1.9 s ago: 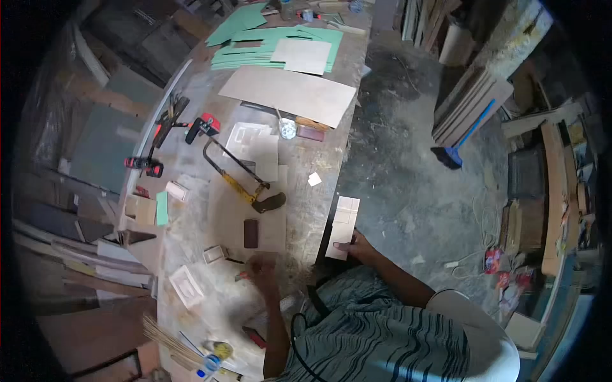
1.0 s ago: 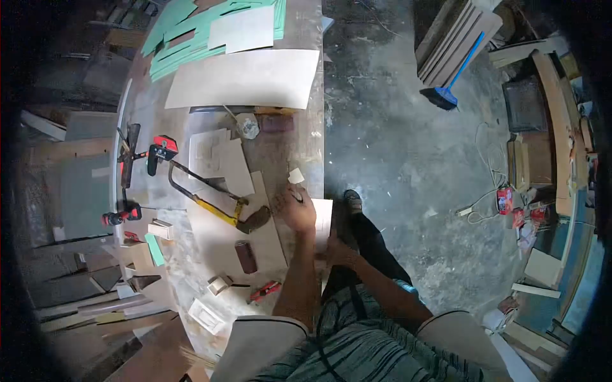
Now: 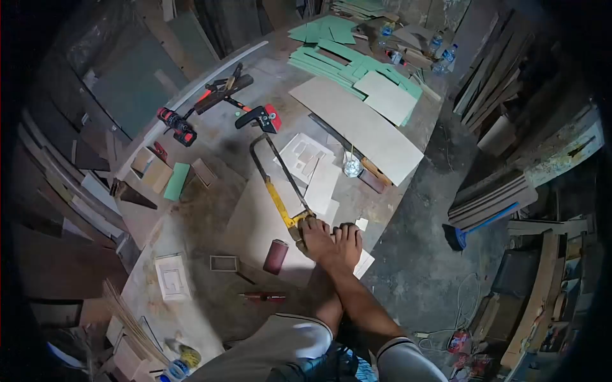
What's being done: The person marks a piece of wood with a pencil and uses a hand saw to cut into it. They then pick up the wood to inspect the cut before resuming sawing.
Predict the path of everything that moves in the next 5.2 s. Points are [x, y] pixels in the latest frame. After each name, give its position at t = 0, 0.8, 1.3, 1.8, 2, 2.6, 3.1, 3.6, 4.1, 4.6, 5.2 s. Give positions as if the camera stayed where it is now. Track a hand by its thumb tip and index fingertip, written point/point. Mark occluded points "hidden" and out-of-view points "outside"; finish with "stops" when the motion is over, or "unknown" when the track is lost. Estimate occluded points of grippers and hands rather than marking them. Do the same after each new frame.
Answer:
small rectangular plywood piece: [361, 265] [353, 279] [356, 282] stops
yellow hacksaw: [278, 199] [418, 258] [409, 280] [393, 272] [392, 271] [388, 267] [385, 269] [383, 262] [386, 263] [382, 265] [380, 262]
left hand: [361, 236]/[358, 236] [368, 240]/[366, 238] [369, 242]/[365, 243] [369, 240]/[365, 240] [369, 239]/[365, 238] [366, 239]/[364, 234] [367, 238]/[364, 233] [373, 243]/[371, 239] [370, 242]/[369, 239] stops
right hand: [301, 242]/[303, 227] [416, 304]/[407, 311] [398, 306]/[391, 319] [383, 296]/[378, 310] [382, 296]/[375, 310] [375, 295]/[366, 306] [370, 300]/[362, 309] [366, 291]/[361, 298] [367, 289]/[360, 297] [363, 289]/[360, 291] [362, 287]/[359, 288]

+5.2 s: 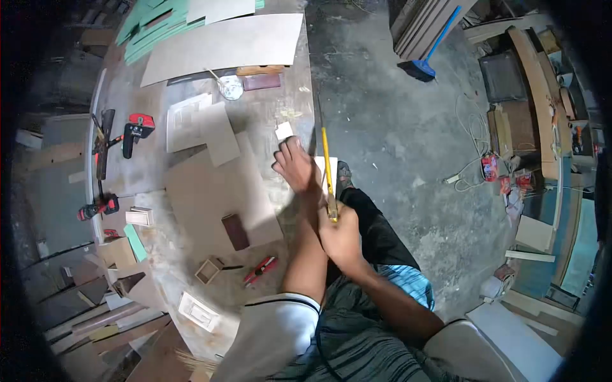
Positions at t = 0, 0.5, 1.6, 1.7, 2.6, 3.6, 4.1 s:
right hand: [320, 207]/[321, 208] [327, 212]/[328, 218] [326, 215]/[325, 219] [331, 204]/[331, 212] [326, 206]/[328, 221] stops

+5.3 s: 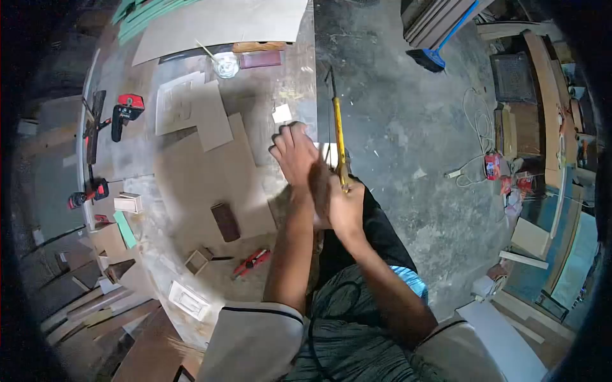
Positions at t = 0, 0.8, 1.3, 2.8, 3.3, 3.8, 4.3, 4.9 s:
yellow hacksaw: [338, 129] [335, 145] [340, 133] [335, 146] [337, 135] [335, 149] [334, 133] [340, 127]
right hand: [331, 176]/[332, 195] [324, 199]/[324, 214] [331, 180]/[332, 196] [324, 200]/[324, 216] [330, 186]/[330, 200] [323, 201]/[325, 219] [323, 180]/[319, 195] [331, 171]/[328, 186]

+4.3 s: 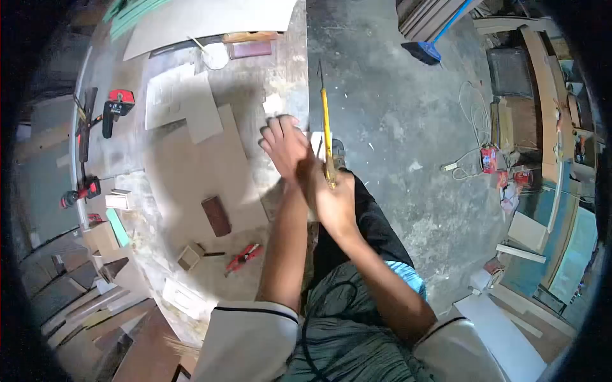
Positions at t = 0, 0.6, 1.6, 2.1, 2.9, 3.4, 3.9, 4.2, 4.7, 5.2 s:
yellow hacksaw: [326, 120] [332, 115] [328, 128] [329, 111] [324, 133] [327, 130] [324, 130] [327, 131] [329, 155] [331, 126]
right hand: [315, 170]/[311, 186] [323, 161]/[321, 176] [318, 182]/[316, 193] [322, 157]/[321, 173] [313, 184]/[315, 198] [317, 181]/[321, 200] [316, 174]/[315, 196] [319, 175]/[321, 198] [321, 211]/[321, 229] [323, 164]/[318, 184]

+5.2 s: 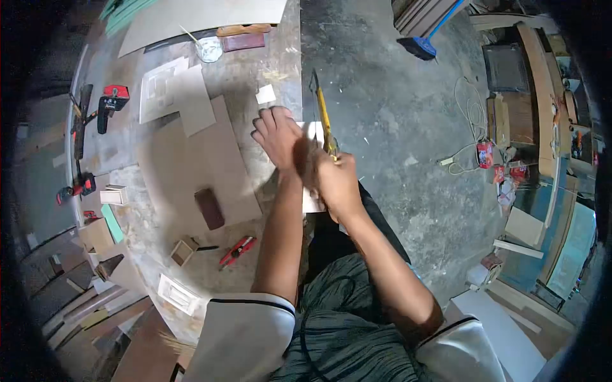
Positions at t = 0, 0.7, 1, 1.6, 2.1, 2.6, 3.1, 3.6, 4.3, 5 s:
yellow hacksaw: [323, 114] [322, 133] [321, 132] [322, 128] [321, 108] [323, 106] [315, 106] [320, 104] [322, 116] [322, 109]
left hand: [288, 119]/[287, 114] [285, 117]/[285, 113] [287, 119]/[286, 113] [288, 119]/[286, 114] [289, 119]/[289, 113] [292, 119]/[292, 113] [300, 127]/[295, 118] stops
right hand: [316, 152]/[311, 172] [316, 187]/[315, 211] [314, 184]/[312, 206] [315, 177]/[315, 197] [317, 148]/[317, 168] [312, 146]/[315, 162] [305, 148]/[304, 161] [310, 151]/[309, 165] [314, 160]/[313, 177] [321, 154]/[324, 171]

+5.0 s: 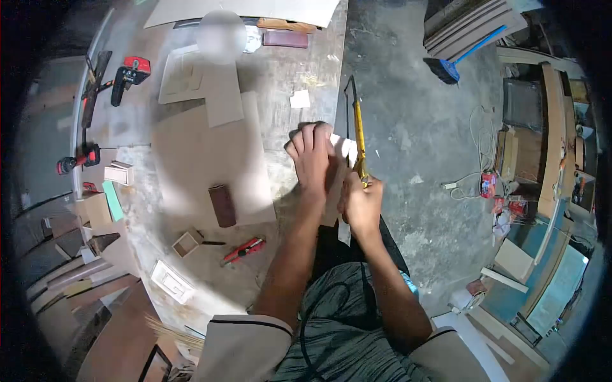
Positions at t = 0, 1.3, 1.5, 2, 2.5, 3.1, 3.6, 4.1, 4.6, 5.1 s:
yellow hacksaw: [359, 129] [360, 133] [356, 130] [354, 130] [352, 132] [354, 132] [351, 147] [349, 149] [355, 135] [348, 134]
left hand: [326, 141]/[327, 128] [320, 153]/[321, 132] [321, 151]/[319, 135] [320, 148]/[320, 132] [330, 145]/[325, 135] [325, 141]/[320, 133] stops
right hand: [349, 173]/[349, 190] [345, 180]/[344, 196] [341, 177]/[342, 192] [338, 176]/[337, 190] [329, 174]/[329, 186] [336, 172]/[335, 191] [332, 189]/[331, 205] [330, 196]/[329, 210] [334, 173]/[330, 188] [329, 170]/[329, 186]

